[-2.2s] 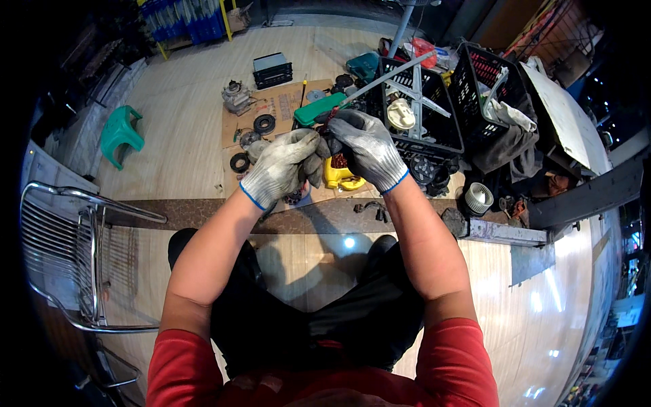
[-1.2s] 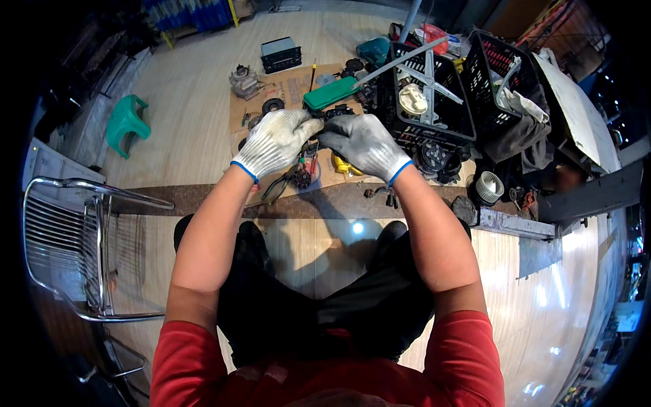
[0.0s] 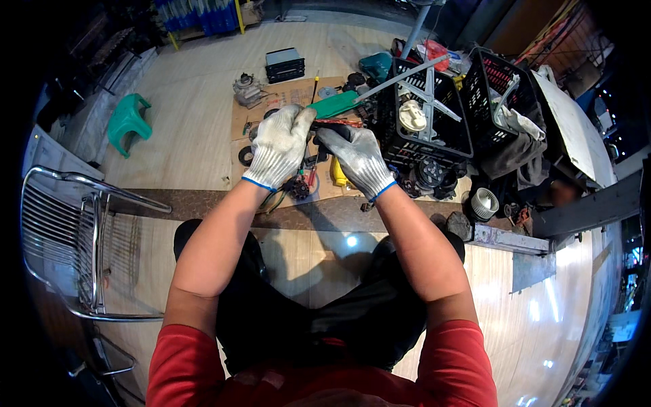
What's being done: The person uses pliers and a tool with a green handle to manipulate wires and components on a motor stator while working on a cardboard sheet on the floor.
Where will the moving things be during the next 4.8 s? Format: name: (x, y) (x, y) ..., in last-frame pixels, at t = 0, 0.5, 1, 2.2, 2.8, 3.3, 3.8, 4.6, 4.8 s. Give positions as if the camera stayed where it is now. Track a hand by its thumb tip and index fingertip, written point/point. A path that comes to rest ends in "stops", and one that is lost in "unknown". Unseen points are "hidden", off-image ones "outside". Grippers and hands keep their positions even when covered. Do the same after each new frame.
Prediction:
copper wire bundle: (338, 122) (343, 129) (330, 116) (320, 114) (331, 148) (326, 119) (316, 117) (332, 131) (328, 132)
small black motor stator: (328, 129) (337, 128) (324, 129) (322, 131) (332, 131) (322, 132) (323, 128) (346, 131) (339, 135)
left hand: (311, 110)/(302, 122) (318, 122)/(309, 138) (305, 115)/(299, 114) (296, 112)/(291, 110) (308, 138)/(306, 130) (292, 113)/(291, 112) (299, 117)/(294, 114) (322, 129)/(324, 137) (317, 131)/(324, 144)
right hand: (322, 133)/(320, 134) (329, 141)/(328, 132) (324, 134)/(330, 137) (315, 142)/(314, 139) (339, 131)/(341, 125) (320, 141)/(315, 138) (327, 137)/(325, 134) (347, 118)/(340, 119) (338, 124)/(335, 125)

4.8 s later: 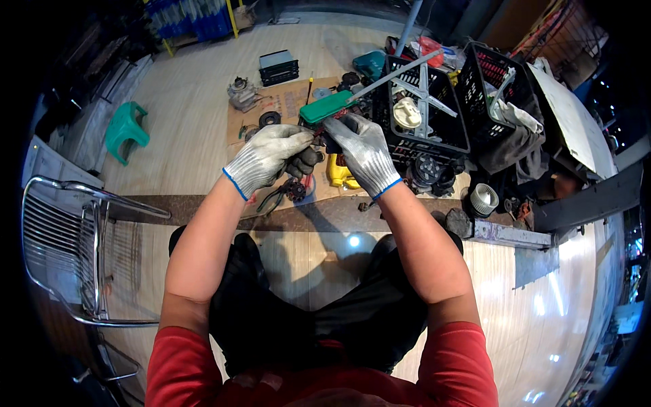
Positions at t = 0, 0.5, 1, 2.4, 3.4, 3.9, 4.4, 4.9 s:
copper wire bundle: (318, 132) (310, 123) (323, 148) (322, 162) (309, 125) (322, 152) (312, 137) (300, 120)
small black motor stator: (330, 134) (317, 133) (322, 132) (320, 133) (309, 137) (317, 134) (322, 134) (305, 136)
left hand: (308, 132)/(315, 144) (299, 127)/(293, 126) (298, 153)/(304, 141) (292, 162)/(297, 154) (284, 133)/(280, 129) (288, 159)/(289, 146) (283, 139)/(283, 133) (275, 128)/(274, 122)
right hand: (327, 124)/(326, 125) (313, 144)/(323, 146) (327, 139)/(332, 129) (325, 141)/(329, 134) (308, 149)/(312, 143) (321, 138)/(324, 129) (321, 141)/(319, 136) (304, 149)/(300, 147)

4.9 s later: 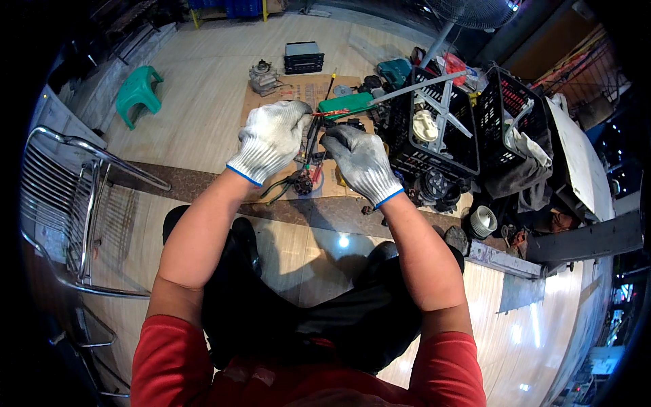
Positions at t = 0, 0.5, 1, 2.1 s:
copper wire bundle: (330, 114) (339, 150) (339, 129) (339, 156)
left hand: (304, 117)/(303, 112) (306, 147)/(314, 137) (309, 127)/(308, 122) (312, 154)/(308, 148)
right hand: (330, 144)/(326, 141) (349, 137)/(353, 131) (341, 141)/(338, 135) (349, 142)/(349, 136)

